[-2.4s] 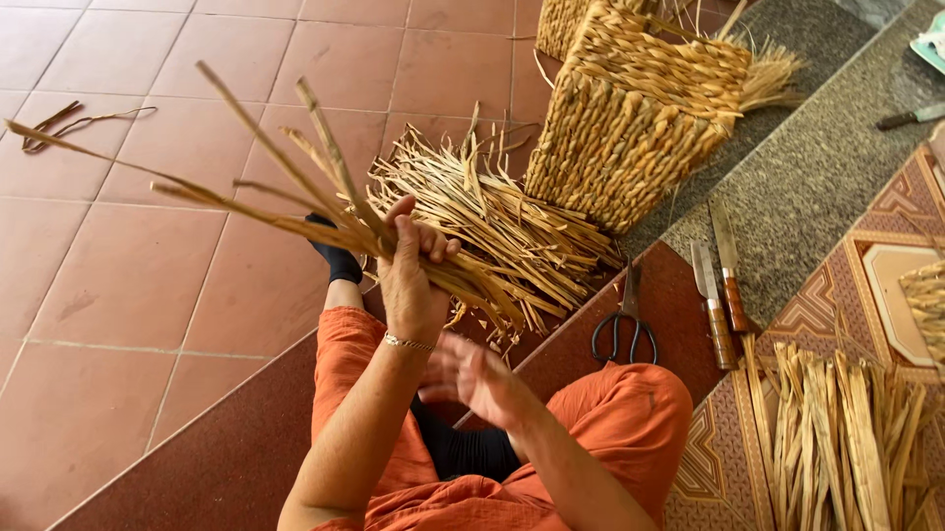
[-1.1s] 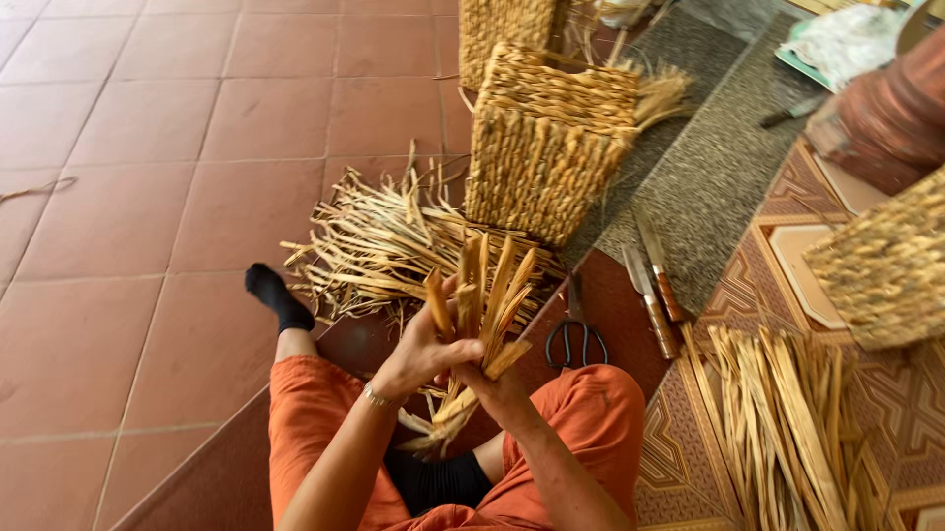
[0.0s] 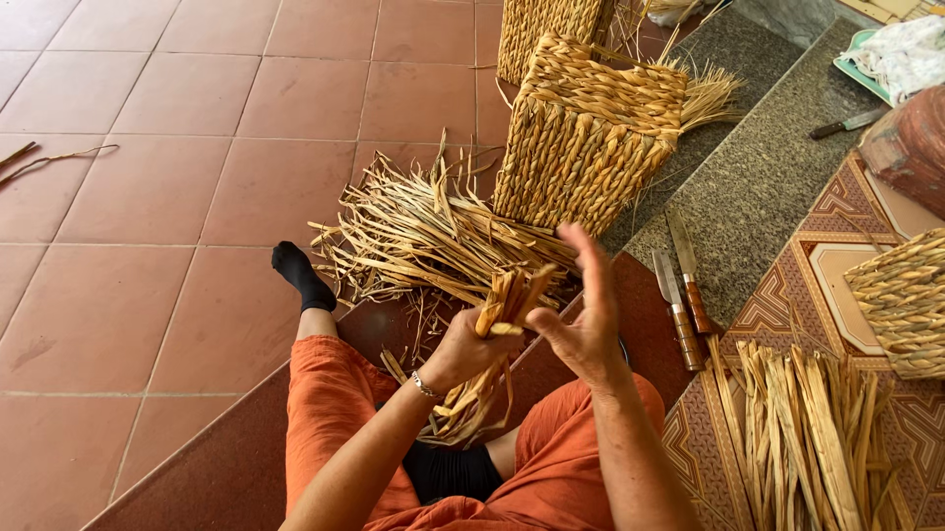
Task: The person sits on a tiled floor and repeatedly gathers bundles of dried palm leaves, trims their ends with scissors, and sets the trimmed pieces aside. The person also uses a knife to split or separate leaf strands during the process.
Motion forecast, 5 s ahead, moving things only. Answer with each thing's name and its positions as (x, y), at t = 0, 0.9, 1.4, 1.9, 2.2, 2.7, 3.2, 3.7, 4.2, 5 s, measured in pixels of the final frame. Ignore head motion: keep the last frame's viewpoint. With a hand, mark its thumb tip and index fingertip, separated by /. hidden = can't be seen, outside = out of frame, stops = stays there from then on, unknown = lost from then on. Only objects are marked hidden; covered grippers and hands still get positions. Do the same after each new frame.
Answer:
thick bundle of dried palm leaves: (490, 339) (454, 320) (818, 398) outside outside (851, 507) hidden hidden hidden hidden
small bunch of dried palm leaf strips: hidden hidden hidden hidden hidden hidden hidden (418, 325) (418, 315) (448, 299)
left hand: (524, 340)/(523, 329) (489, 327)/(490, 315) (562, 398)/(572, 322) (524, 372)/(531, 349) (514, 352)/(519, 336) (476, 312)/(473, 307) (472, 320)/(477, 278) (463, 326)/(465, 317) (466, 310)/(461, 312) (483, 269)/(488, 267)
right hand: (543, 316)/(575, 232) (458, 392)/(484, 317) (799, 377)/(791, 340) outside (866, 431)/(887, 454) (794, 396)/(840, 390) (553, 318)/(560, 314) (548, 322)/(553, 317) (499, 319)/(484, 308) (559, 331)/(576, 322)

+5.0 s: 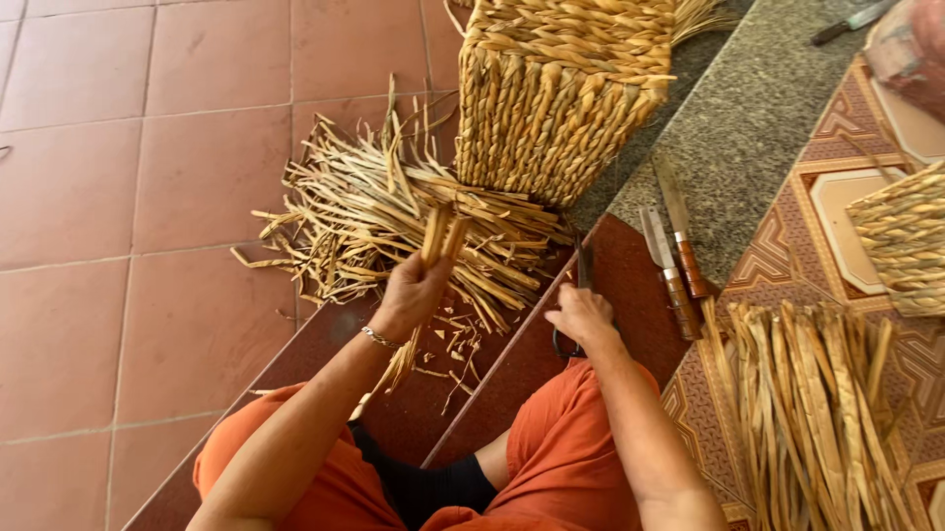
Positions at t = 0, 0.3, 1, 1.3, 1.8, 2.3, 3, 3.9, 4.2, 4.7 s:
black-handled metal scissors: (582, 288) (585, 295) (500, 275) (484, 286) (486, 287) (485, 288) (488, 288) (627, 264) (626, 264) (531, 271)
small bunch of dried palm leaf strips: (416, 302) (420, 299) (419, 293) (420, 296) (423, 300) (422, 299) (426, 313) (411, 296) (413, 293) (435, 290)
left hand: (451, 263)/(457, 257) (444, 252)/(447, 252) (443, 251)/(449, 251) (445, 259)/(450, 254) (450, 266)/(454, 267) (443, 256)/(441, 226) (468, 277)/(457, 234) (475, 307)/(493, 287) (488, 293)/(495, 285) (489, 254)/(489, 268)
right hand: (545, 313)/(562, 299) (573, 326)/(596, 298) (505, 280)/(478, 266) (488, 296)/(465, 275) (482, 301)/(470, 293) (491, 308)/(471, 278) (493, 308)/(479, 291) (649, 275)/(605, 256) (647, 273)/(606, 253) (532, 285)/(520, 257)

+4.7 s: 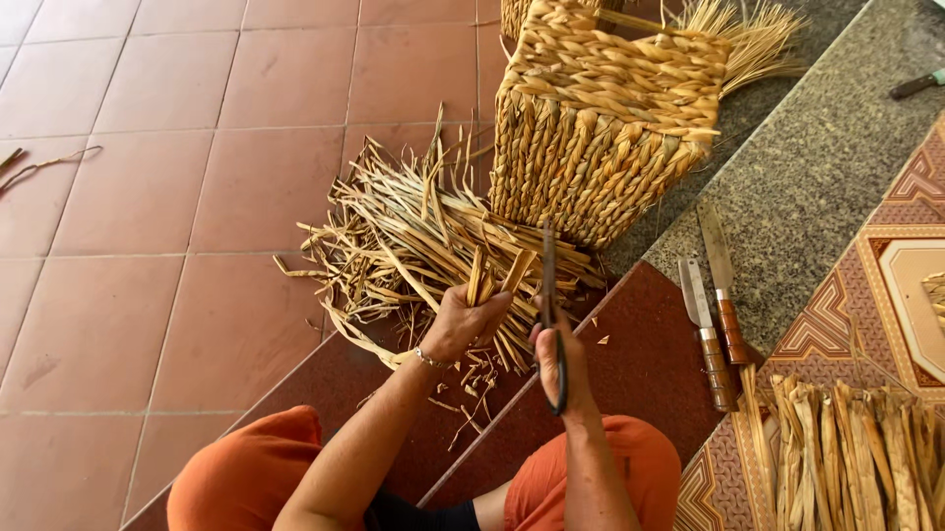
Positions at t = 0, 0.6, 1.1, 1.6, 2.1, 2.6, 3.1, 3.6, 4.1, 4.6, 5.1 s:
black-handled metal scissors: (549, 317) (528, 325) (610, 315) (651, 323) (597, 315) (536, 326) (589, 317) (652, 326) (649, 323) (634, 314) (508, 333)
small bunch of dried palm leaf strips: (450, 324) (449, 331) (415, 322) (445, 327) (444, 331) (454, 322) (423, 322) (358, 336) (424, 341) (424, 337) (426, 332)
left hand: (509, 294)/(507, 308) (496, 302)/(502, 309) (464, 289)/(458, 268) (528, 322)/(545, 298) (528, 299)/(522, 308) (509, 298)/(508, 302) (480, 286)/(471, 299) (470, 320)/(468, 321) (507, 352)/(514, 346) (519, 338)/(521, 321) (469, 294)/(473, 287)
right hand: (549, 332)/(542, 300) (526, 342)/(522, 315) (618, 328)/(586, 311) (672, 342)/(629, 312) (598, 330)/(583, 304) (531, 342)/(533, 308) (591, 336)/(562, 320) (678, 343)/(630, 311) (675, 342)/(628, 311) (650, 329)/(613, 304) (513, 357)/(496, 322)

